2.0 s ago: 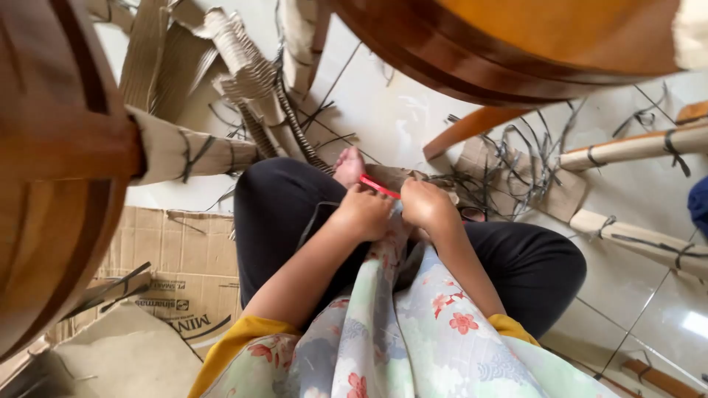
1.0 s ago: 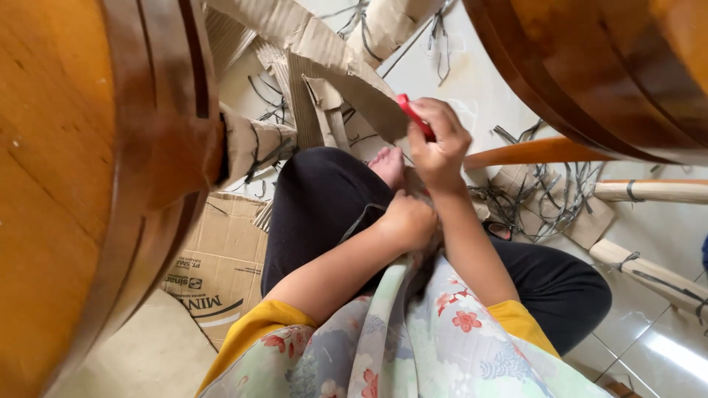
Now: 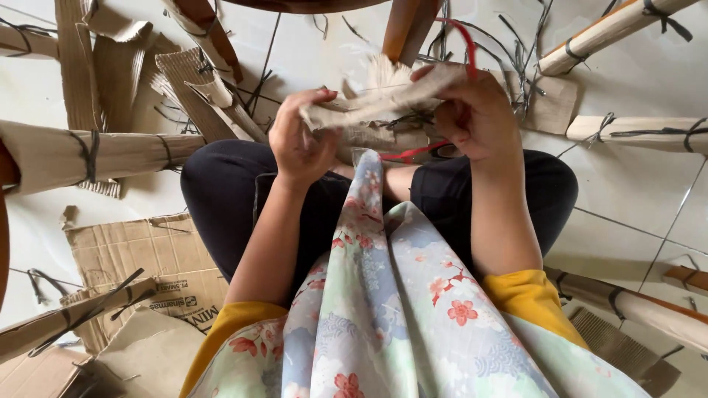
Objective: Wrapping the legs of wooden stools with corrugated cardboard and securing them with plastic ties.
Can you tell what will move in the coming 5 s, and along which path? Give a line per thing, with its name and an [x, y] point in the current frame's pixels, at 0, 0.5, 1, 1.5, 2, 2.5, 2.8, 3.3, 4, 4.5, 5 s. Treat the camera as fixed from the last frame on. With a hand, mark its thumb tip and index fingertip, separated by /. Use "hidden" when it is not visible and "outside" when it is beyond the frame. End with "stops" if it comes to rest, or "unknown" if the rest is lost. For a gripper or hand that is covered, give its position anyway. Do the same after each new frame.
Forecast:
red plastic tie: [468, 53] [476, 47] [462, 22] [410, 86] [418, 79] [409, 73] [413, 70] [415, 77] [410, 59] [404, 50] [423, 42]
corrugated cardboard strip: [382, 97] [411, 69] [393, 26] [399, 14] [404, 20] [398, 12] outside outside outside outside outside
left hand: [338, 125]/[322, 94] [368, 76]/[357, 51] [362, 40]/[352, 24] [388, 59]/[363, 26] [380, 35]/[376, 41] [363, 17]/[350, 10] [363, 25]/[349, 22] [410, 37]/[409, 22] [416, 52]/[428, 27] [409, 38]/[419, 18] [419, 69]/[427, 55]
right hand: [450, 89]/[432, 85] [465, 79]/[458, 70] [432, 23]/[446, 5] [428, 25]/[418, 9] outside outside [436, 6]/outside [426, 14]/outside [425, 62]/[427, 46] [437, 35]/[441, 29] [432, 50]/[452, 33]

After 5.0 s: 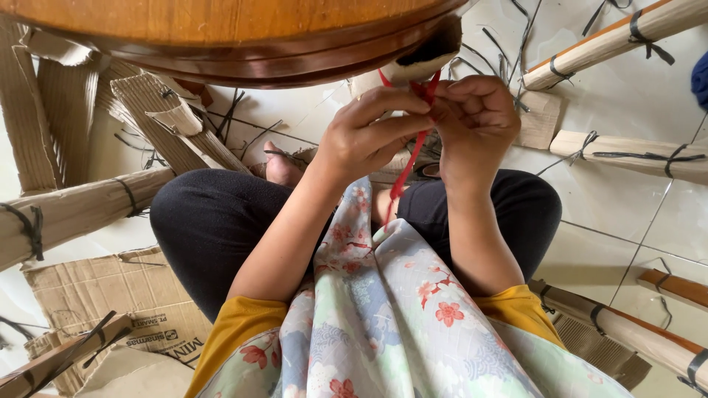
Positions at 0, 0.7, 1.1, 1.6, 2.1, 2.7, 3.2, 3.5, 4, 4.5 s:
red plastic tie: [425, 102] [420, 115] [424, 110] [424, 109] [421, 109] [430, 116] [429, 112] [431, 115] [431, 111] [435, 119]
left hand: [420, 130]/[430, 121] [412, 121]/[420, 114] [413, 119]/[417, 117] [415, 119]/[418, 121] [410, 118]/[416, 125] [417, 124]/[413, 126] [414, 118]/[414, 116] [420, 123]/[418, 122] [413, 132]/[419, 128] [416, 129]/[420, 130]
right hand: [433, 105]/[456, 94] [426, 119]/[442, 80] [435, 103]/[447, 85] [433, 103]/[439, 88] [439, 107]/[420, 102] [422, 121]/[453, 82] [419, 113]/[426, 120] [432, 112]/[445, 107] [443, 109]/[443, 92] [427, 120]/[434, 103]

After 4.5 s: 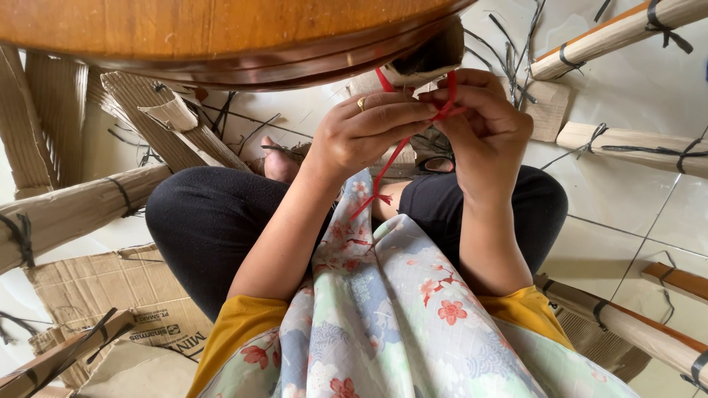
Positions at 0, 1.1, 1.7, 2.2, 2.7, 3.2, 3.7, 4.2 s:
red plastic tie: [440, 113] [435, 103] [440, 112] [446, 110] [425, 111] [376, 94] [340, 101] [415, 72]
left hand: [420, 123]/[425, 124] [420, 124]/[426, 123] [424, 122]/[429, 118] [430, 121]/[435, 125] [417, 122]/[417, 120] [366, 103]/[372, 93] [362, 80]/[360, 77] [313, 76]/[308, 62]
right hand: [432, 114]/[440, 96] [442, 104]/[442, 93] [429, 123]/[437, 108] [449, 113]/[472, 95] [439, 106]/[445, 116] [473, 74]/[486, 76] [467, 63]/[484, 55] [478, 77]/[477, 99]

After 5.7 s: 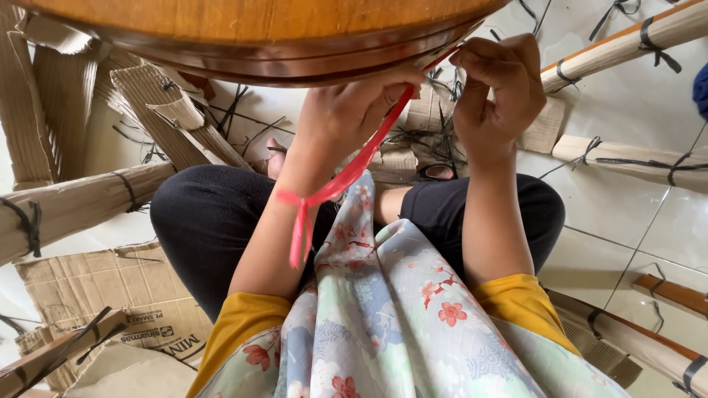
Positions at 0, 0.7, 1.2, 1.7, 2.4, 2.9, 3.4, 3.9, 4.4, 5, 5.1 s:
red plastic tie: [382, 130] [433, 140] [372, 116] [386, 126] [386, 111] [343, 77] [416, 177] [553, 66] [504, 32] [451, 88] [446, 89]
left hand: [400, 89]/[417, 75] [391, 81]/[424, 66] [377, 87]/[390, 78] [381, 79]/[389, 68] [398, 58]/[400, 46] [386, 72]/[378, 59] [410, 90]/[415, 87] [408, 99]/[426, 87] [419, 96]/[424, 78] [421, 92]/[426, 79] [425, 93]/[429, 78]
right hand: [469, 55]/[465, 66] [495, 56]/[487, 73] [415, 135]/[428, 123] [400, 149]/[399, 151] [432, 99]/[446, 119] [425, 77]/[442, 98] [428, 82]/[434, 102] [423, 97]/[439, 109] [441, 86]/[448, 81] [448, 112]/[470, 88] [436, 131]/[458, 97]

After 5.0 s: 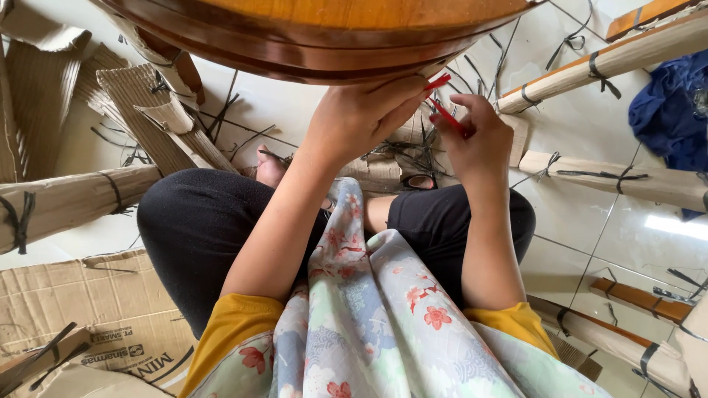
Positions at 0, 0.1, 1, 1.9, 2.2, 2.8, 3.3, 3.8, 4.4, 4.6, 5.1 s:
red plastic tie: [438, 97] [437, 94] [431, 84] [532, 93] [496, 120] [408, 86] [404, 91] [399, 88] [419, 82] [422, 77] [470, 82]
left hand: [415, 97]/[420, 85] [418, 98]/[423, 84] [413, 96]/[419, 82] [399, 105]/[387, 80] [389, 98]/[370, 77] [397, 95]/[380, 78] [399, 102]/[400, 93] [392, 106]/[390, 100] [387, 102]/[373, 84] [388, 87]/[387, 81] [398, 164]/[398, 148]
right hand: [433, 121]/[452, 101] [422, 138]/[441, 109] [419, 107]/[436, 105] [418, 86]/[406, 80] [413, 87]/[406, 82] [418, 96]/[413, 92] [415, 93]/[411, 93] [409, 103]/[409, 95] [455, 81]/[447, 80] [460, 75]/[453, 70] [497, 134]/[499, 136]

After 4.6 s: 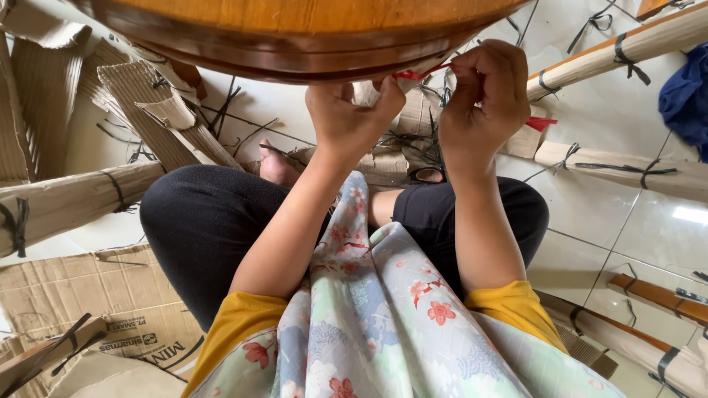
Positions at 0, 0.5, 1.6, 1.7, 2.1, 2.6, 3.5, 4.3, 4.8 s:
red plastic tie: [426, 72] [480, 75] [494, 70] [494, 70] [494, 70] [494, 70] [494, 70] [440, 114] [456, 123]
black-handled scissors: [426, 174] [426, 174] [426, 174] [426, 174] [415, 181] [399, 173] [427, 137] [477, 185] [477, 145]
left hand: [391, 83]/[390, 76] [403, 161]/[403, 145] [387, 192]/[387, 186] [386, 192]/[385, 185] [405, 215]/[403, 202] [396, 193]/[390, 197] [429, 139]/[434, 130] [440, 124]/[448, 146] [456, 137]/[460, 161]
right hand: [468, 68]/[461, 63] [508, 130]/[511, 132] [451, 165]/[444, 161] [439, 168]/[435, 164] [422, 179]/[424, 176] [413, 162]/[413, 165] [416, 168]/[421, 153] [497, 229]/[470, 200] [512, 192]/[467, 176]

